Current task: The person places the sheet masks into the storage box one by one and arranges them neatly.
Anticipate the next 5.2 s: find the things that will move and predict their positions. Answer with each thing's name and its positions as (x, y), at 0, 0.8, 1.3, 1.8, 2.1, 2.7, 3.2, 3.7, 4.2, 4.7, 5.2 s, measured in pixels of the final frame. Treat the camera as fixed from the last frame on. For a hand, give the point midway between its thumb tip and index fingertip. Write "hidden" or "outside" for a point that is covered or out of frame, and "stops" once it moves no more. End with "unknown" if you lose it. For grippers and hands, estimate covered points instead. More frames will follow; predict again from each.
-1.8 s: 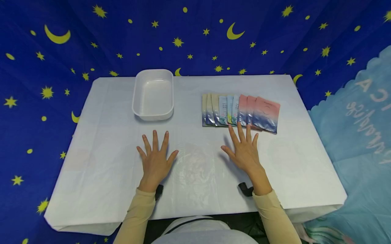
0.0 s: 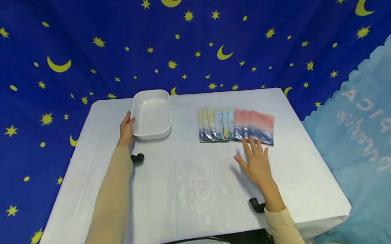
white plastic storage box: (151, 115) (160, 129) (168, 144) stops
pink and blue sheet mask packet: (261, 127) (261, 127) (261, 127) (262, 125) (263, 125) (260, 124) (238, 126) (187, 129) (163, 139) stops
left hand: (129, 114) (137, 131) (143, 149) unknown
right hand: (238, 148) (266, 127) (272, 134) (274, 138) (275, 138) (272, 139) (252, 141) (207, 140) (179, 145) (177, 151) (196, 141)

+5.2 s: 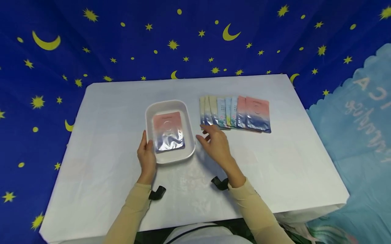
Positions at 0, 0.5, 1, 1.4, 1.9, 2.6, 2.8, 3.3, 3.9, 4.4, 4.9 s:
pink and blue sheet mask packet: (258, 115) (258, 115) (258, 115) (258, 115) (257, 113) (258, 113) (253, 111) (214, 109) (174, 124) (167, 127) (167, 127)
right hand: (198, 130) (259, 120) (268, 123) (267, 126) (268, 127) (270, 128) (265, 127) (230, 125) (188, 132) (180, 133) (177, 134)

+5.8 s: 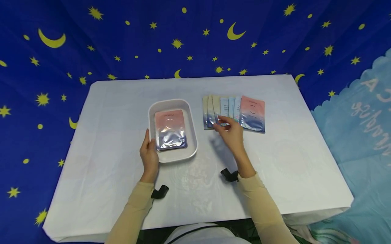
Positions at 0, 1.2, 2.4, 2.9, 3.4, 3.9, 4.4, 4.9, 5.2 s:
pink and blue sheet mask packet: (252, 114) (252, 114) (255, 115) (243, 110) (198, 114) (172, 125) (168, 127) stops
right hand: (215, 121) (260, 125) (265, 128) (255, 125) (216, 124) (188, 130) (181, 130) (184, 127) (200, 121)

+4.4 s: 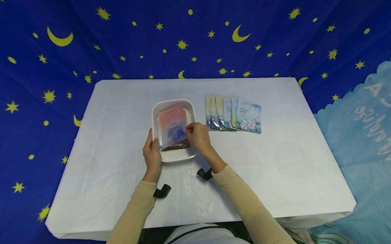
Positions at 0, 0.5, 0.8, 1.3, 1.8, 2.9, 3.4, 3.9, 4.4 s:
light blue sheet mask packet with pink flowers: (249, 116) (249, 116) (249, 116) (249, 116) (249, 116) (249, 116) (249, 114) (223, 109) (186, 116)
right hand: (184, 130) (188, 127) (203, 121) (252, 117) (258, 123) (259, 128) (261, 127) (238, 121) (201, 124)

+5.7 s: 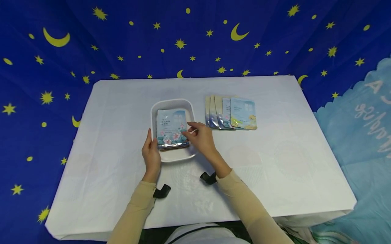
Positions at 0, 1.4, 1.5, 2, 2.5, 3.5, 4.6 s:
light blue sheet mask packet with yellow flowers: (243, 113) (243, 113) (243, 113) (243, 113) (244, 114) (237, 107) (175, 122)
right hand: (184, 127) (254, 120) (254, 121) (253, 124) (255, 125) (249, 120) (186, 126)

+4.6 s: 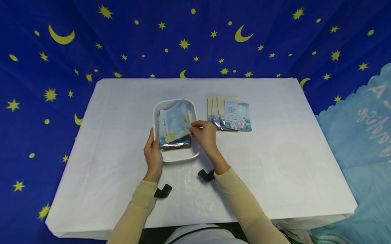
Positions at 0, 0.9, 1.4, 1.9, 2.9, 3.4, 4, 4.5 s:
light blue sheet mask packet with pink flowers: (238, 115) (238, 115) (238, 115) (238, 115) (238, 117) (243, 114) (230, 107) (192, 113)
right hand: (189, 126) (192, 124) (236, 113) (251, 119) (248, 126) (254, 123) (242, 118) (209, 122)

